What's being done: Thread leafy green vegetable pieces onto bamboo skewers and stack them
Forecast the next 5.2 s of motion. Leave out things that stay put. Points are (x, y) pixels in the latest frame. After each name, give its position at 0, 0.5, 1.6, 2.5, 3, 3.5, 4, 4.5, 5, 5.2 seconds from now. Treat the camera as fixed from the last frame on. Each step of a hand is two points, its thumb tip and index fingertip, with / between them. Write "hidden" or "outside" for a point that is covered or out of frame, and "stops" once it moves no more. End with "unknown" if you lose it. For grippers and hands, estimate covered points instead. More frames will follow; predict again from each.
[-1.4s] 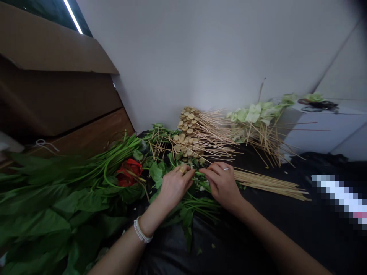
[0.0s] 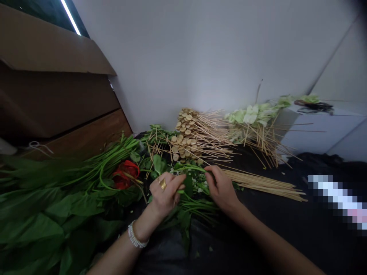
long green vegetable stalk: (198, 169) (197, 174) (198, 171) (197, 178) (197, 180) (195, 182) (221, 210) stops
bunch of plucked green leaves: (161, 168) (161, 170) (156, 170) (159, 176) (161, 178) (163, 178) (161, 176) (162, 179) (163, 183) (163, 183)
small green leaf scrap: hidden hidden hidden hidden hidden hidden (211, 165) (149, 213) outside outside
left hand: (184, 184)/(186, 177) (187, 178)/(192, 170) (175, 173)/(179, 179) (191, 181)/(194, 172) (193, 185)/(194, 181) (186, 177)/(187, 185) (191, 182)/(195, 181) unknown
right hand: (207, 174)/(203, 172) (203, 179)/(199, 177) (204, 177)/(202, 175) (201, 181)/(199, 179) (199, 183)/(197, 183) (198, 181)/(197, 189) (211, 169)/(207, 167) (155, 210)/(136, 202) (183, 175)/(192, 121) (199, 152)/(232, 72)

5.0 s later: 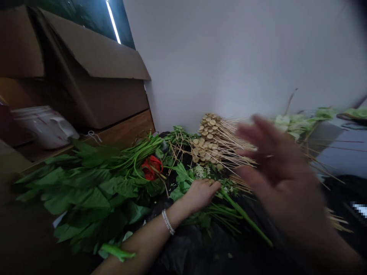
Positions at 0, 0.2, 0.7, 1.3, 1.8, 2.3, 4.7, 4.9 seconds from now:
long green vegetable stalk: hidden hidden hidden hidden hidden hidden (105, 102) (125, 106)
bunch of plucked green leaves: (185, 180) (185, 181) (184, 181) (181, 186) (180, 185) (183, 180) stops
right hand: (228, 172)/(244, 126) (252, 153)/(300, 90) (196, 122)/(191, 129) (176, 174)/(178, 170) (183, 171)/(179, 170) (220, 174)/(217, 174) (125, 105)/(125, 103) (142, 108)/(147, 107)

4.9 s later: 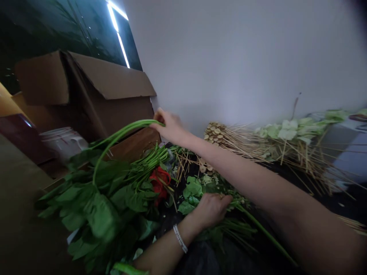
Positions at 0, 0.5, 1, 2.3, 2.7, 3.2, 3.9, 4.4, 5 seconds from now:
long green vegetable stalk: (138, 124) (205, 165) (215, 166) (215, 175) (215, 175) (220, 184) (221, 185) (221, 183) (226, 181)
bunch of plucked green leaves: (193, 194) (193, 192) (193, 189) (193, 189) (191, 190) (188, 188) (187, 188) (183, 186) (184, 190)
left hand: (224, 207)/(231, 202) (228, 202)/(228, 200) (222, 193)/(224, 189) (224, 200)/(223, 201) (215, 186)/(217, 188) (215, 185)/(218, 178) (219, 191)/(220, 184) (207, 180)/(211, 179) (215, 183)/(214, 177)
right hand: (152, 124)/(157, 123) (221, 173)/(222, 173) (229, 175)/(229, 179) (222, 183)/(223, 186) (223, 183)/(224, 183) (223, 188)/(222, 182) (226, 190)/(221, 189) (228, 186)/(224, 188) (234, 183)/(235, 189)

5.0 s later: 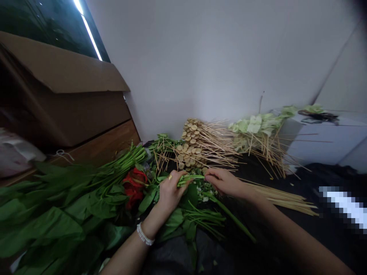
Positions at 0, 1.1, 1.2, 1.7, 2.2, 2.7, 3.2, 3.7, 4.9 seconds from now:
long green vegetable stalk: (198, 177) (198, 188) (198, 188) (223, 188) (217, 190) (199, 182) (197, 184) (211, 195) hidden
left hand: (188, 180)/(187, 174) (195, 196)/(195, 192) (194, 194)/(195, 193) (173, 171)/(176, 169) (188, 181)/(190, 176) (190, 189)/(199, 181) (193, 189)/(193, 190) (191, 182)/(192, 190) unknown
right hand: (206, 178)/(207, 184) (201, 191)/(200, 197) (200, 190)/(200, 197) (208, 172)/(204, 176) (203, 176)/(202, 179) (200, 188)/(199, 189) (199, 187)/(201, 195) (194, 184)/(198, 193) (5, 254)/outside

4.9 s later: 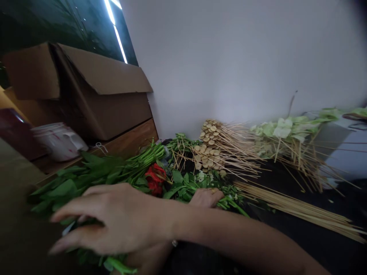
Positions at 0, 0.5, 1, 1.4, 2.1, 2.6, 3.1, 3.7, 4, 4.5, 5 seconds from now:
long green vegetable stalk: hidden hidden hidden (123, 111) (206, 165) (212, 168) (211, 172) (212, 177) (213, 178) (217, 171) (219, 176)
bunch of plucked green leaves: hidden (177, 195) (181, 193) (184, 191) (183, 191) (180, 188) (179, 189) (180, 189) (181, 189) (180, 185) (179, 184)
right hand: (77, 219)/(66, 214) (142, 161)/(139, 159) (146, 153)/(144, 152) (138, 114)/(135, 112) (212, 169)/(212, 169) (217, 171)/(218, 172) (214, 176)/(215, 177) (213, 178)/(214, 180) (217, 178)/(216, 180) (225, 173)/(224, 177) (224, 179)/(224, 182)

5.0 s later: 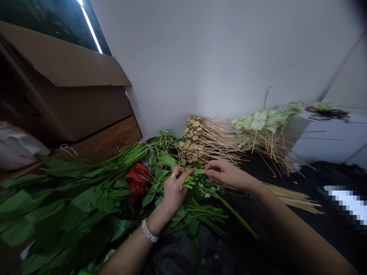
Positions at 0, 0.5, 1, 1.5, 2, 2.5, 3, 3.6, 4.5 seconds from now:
long green vegetable stalk: (201, 171) (200, 176) (200, 167) (207, 175) (206, 182) (209, 187) (213, 179) (199, 176) (198, 177)
left hand: (188, 177)/(193, 170) (193, 182)/(196, 178) (185, 175)/(188, 173) (191, 180)/(196, 173) (190, 181)/(196, 175) (193, 183)/(195, 187) (187, 175)/(190, 169) (188, 180)/(195, 175) (193, 182)/(195, 180)
right hand: (205, 174)/(205, 177) (202, 179)/(204, 184) (205, 170)/(207, 176) (201, 168)/(202, 173) (197, 174)/(199, 178) (198, 179)/(203, 183) (203, 173)/(207, 175) (199, 179)/(201, 183) (200, 181)/(200, 185)

